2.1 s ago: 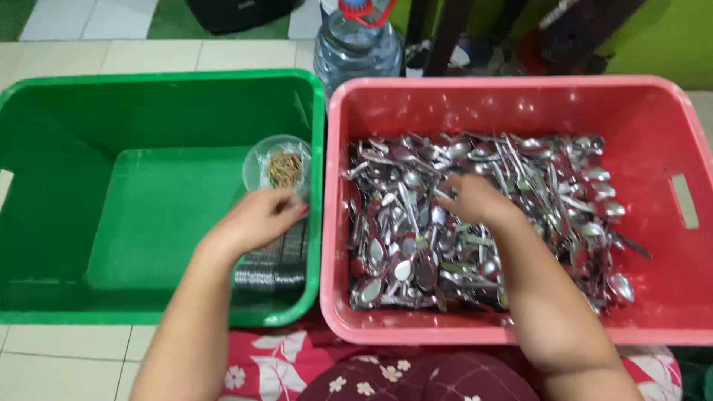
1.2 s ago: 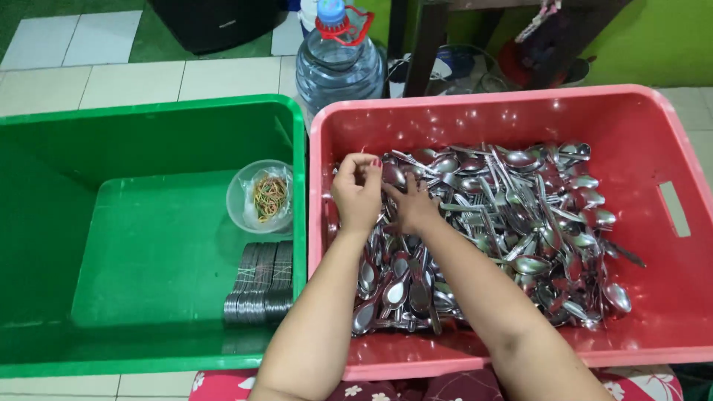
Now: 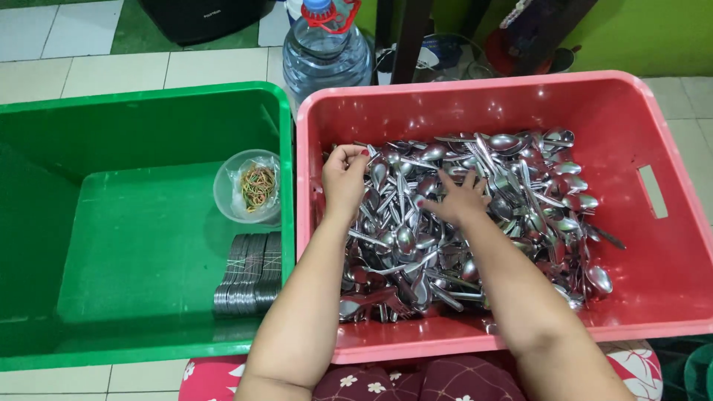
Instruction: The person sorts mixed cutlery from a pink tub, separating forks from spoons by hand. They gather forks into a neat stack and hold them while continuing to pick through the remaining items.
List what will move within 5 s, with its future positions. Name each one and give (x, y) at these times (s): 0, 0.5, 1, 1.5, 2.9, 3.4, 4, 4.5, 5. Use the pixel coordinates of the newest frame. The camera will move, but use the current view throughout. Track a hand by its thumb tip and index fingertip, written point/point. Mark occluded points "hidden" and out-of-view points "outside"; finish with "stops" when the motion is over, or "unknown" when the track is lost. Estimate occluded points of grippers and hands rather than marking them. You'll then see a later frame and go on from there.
stack of steel cutlery: hidden hidden hidden hidden hidden (394, 186) (394, 147) (373, 137) (363, 133)
left hand: (367, 156)/(367, 151) (371, 157)/(372, 153) (370, 157)/(371, 152) (368, 156)/(369, 151) (384, 169)/(384, 164) (392, 196)/(389, 187) (394, 185)/(397, 190) (379, 167)/(389, 181) (372, 155)/(386, 167)
right hand: (413, 201)/(440, 174) (411, 227)/(439, 181) (383, 294)/(391, 269) (449, 189)/(462, 178) (408, 208)/(397, 198) (411, 184)/(409, 178) (437, 136)/(422, 139) (414, 206)/(421, 200) (419, 192)/(420, 193)

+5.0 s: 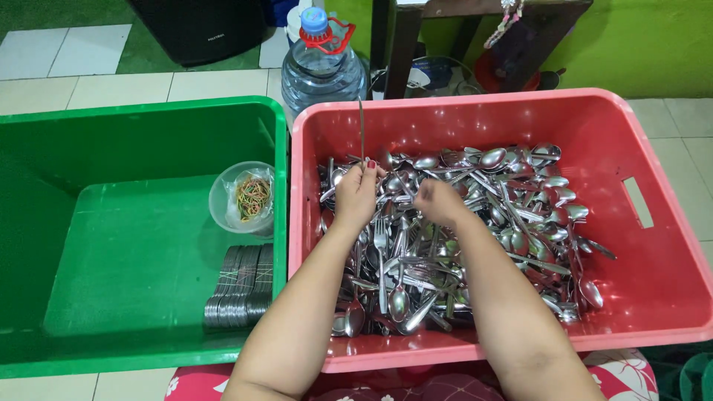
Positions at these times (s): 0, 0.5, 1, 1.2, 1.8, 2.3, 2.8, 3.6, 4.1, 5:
stack of steel cutlery: (363, 145) (383, 153) (427, 178) (417, 173) (370, 148) (369, 146) (375, 147) (374, 147) (378, 141) (406, 160)
left hand: (371, 165)/(385, 177) (391, 174)/(406, 187) (420, 203)/(427, 210) (411, 196)/(419, 208) (372, 163)/(387, 184) (368, 161)/(387, 186) (373, 167)/(393, 180) (373, 168)/(383, 174) (376, 170)/(384, 175) (400, 184)/(406, 192)
right hand: (418, 204)/(419, 205) (468, 133)/(452, 143) (477, 136)/(454, 144) (447, 140)/(429, 142) (436, 182)/(436, 177) (429, 193)/(429, 191) (436, 200)/(435, 198) (409, 212)/(403, 205) (421, 212)/(420, 217) (443, 141)/(434, 140)

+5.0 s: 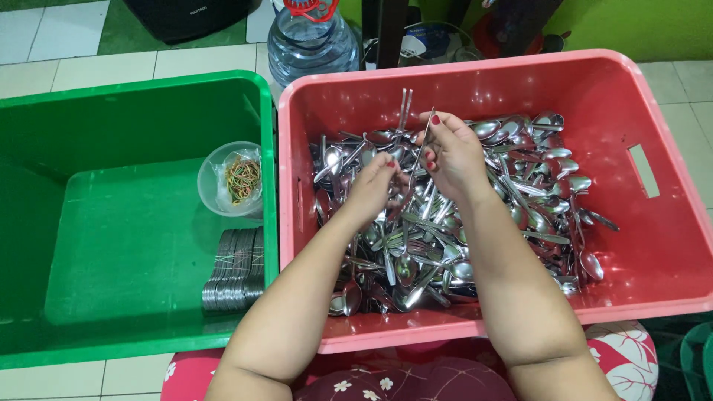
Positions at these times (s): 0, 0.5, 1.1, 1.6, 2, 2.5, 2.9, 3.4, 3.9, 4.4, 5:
stack of steel cutlery: (399, 138) (391, 136) (377, 128) (378, 129) (409, 150) (379, 128) (383, 130) (379, 129) (371, 129) (398, 140) (379, 134)
left hand: (394, 163)/(400, 172) (387, 158)/(395, 164) (377, 151)/(387, 163) (379, 152)/(390, 163) (401, 169)/(407, 180) (379, 148)/(390, 158) (383, 150)/(393, 162) (379, 148)/(390, 158) (372, 146)/(384, 157) (394, 158)/(401, 170) (377, 148)/(388, 156)
right hand: (438, 116)/(428, 116) (425, 133)/(421, 123) (413, 175)/(404, 169) (449, 108)/(436, 105) (444, 108)/(435, 100) (413, 166)/(407, 157) (391, 189)/(398, 183) (417, 138)/(411, 140) (414, 154)/(415, 159) (445, 106)/(426, 112) (417, 207)/(411, 195)

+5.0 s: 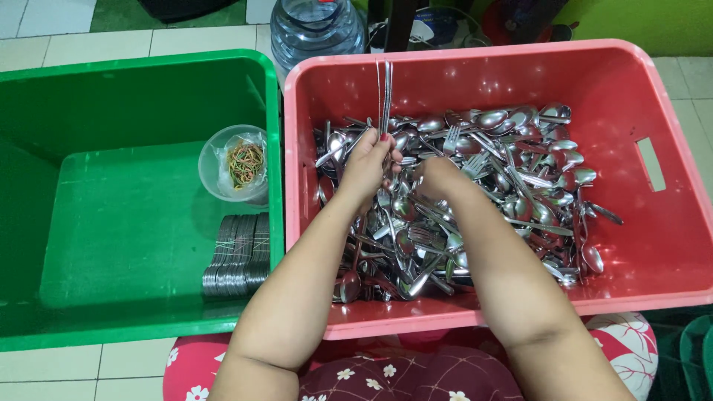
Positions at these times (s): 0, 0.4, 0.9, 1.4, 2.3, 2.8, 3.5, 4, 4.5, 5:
stack of steel cutlery: (384, 120) (381, 121) (392, 128) (404, 129) (375, 120) (378, 122) (382, 125) (379, 125) (377, 125) (404, 144)
left hand: (383, 134)/(393, 143) (384, 133)/(391, 143) (393, 144)/(395, 153) (399, 147)/(405, 155) (380, 131)/(389, 145) (386, 137)/(394, 146) (386, 140)/(391, 147) (383, 138)/(390, 146) (384, 141)/(387, 148) (407, 161)/(409, 169)
right hand: (418, 196)/(413, 184) (417, 178)/(407, 172) (452, 95)/(454, 105) (444, 101)/(443, 102) (405, 183)/(403, 178) (395, 155)/(399, 156) (444, 169)/(441, 162) (434, 218)/(437, 208) (413, 174)/(409, 174) (437, 116)/(427, 112)

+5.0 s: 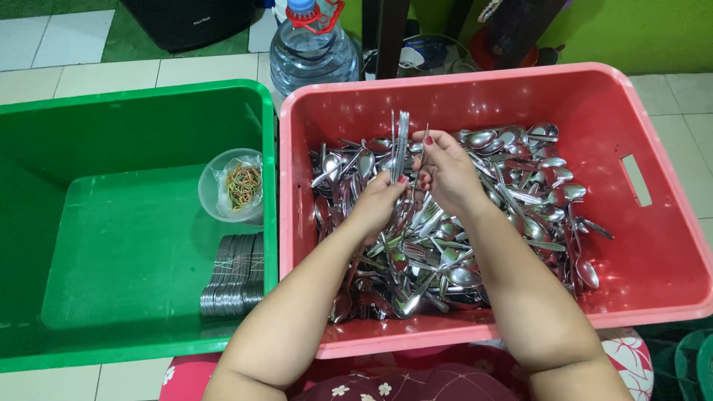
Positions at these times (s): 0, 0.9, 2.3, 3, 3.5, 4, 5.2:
stack of steel cutlery: (398, 162) (380, 153) (375, 150) (374, 148) (376, 148) (377, 150) (376, 158)
left hand: (401, 178)/(404, 185) (389, 163)/(392, 167) (384, 163)/(386, 164) (384, 160)/(386, 162) (385, 161)/(386, 163) stops
right hand: (428, 135)/(419, 131) (434, 230)/(444, 230) (432, 239)/(432, 232) (406, 218)/(413, 218) (397, 224)/(410, 231) (422, 154)/(412, 147) (428, 250)/(430, 238)

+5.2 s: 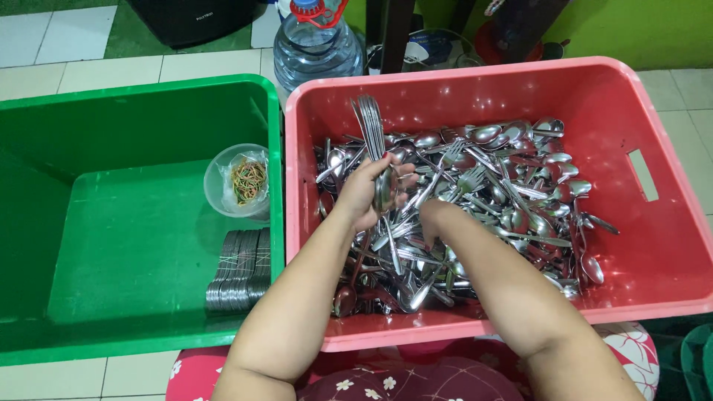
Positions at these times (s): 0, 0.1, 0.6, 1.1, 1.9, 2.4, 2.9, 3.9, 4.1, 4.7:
stack of steel cutlery: (377, 154) (375, 151) (371, 138) (374, 140) (407, 157) (417, 164) (379, 142) (385, 150) (397, 154) (389, 148)
left hand: (386, 154)/(391, 161) (385, 150)/(389, 156) (381, 146)/(391, 164) (382, 150)/(392, 167) (412, 171)/(417, 184) (420, 182)/(422, 191) (390, 155)/(396, 167) (397, 163)/(405, 169) (404, 173)/(408, 176) (401, 156)/(406, 165)
right hand: (430, 246)/(432, 234) (432, 248)/(429, 236) (422, 243)/(427, 242) (426, 207)/(420, 217) (448, 120)/(433, 117) (433, 130)/(431, 111) (430, 202)/(424, 197) (441, 122)/(433, 113) (429, 131)/(430, 113) (419, 164)/(416, 157)

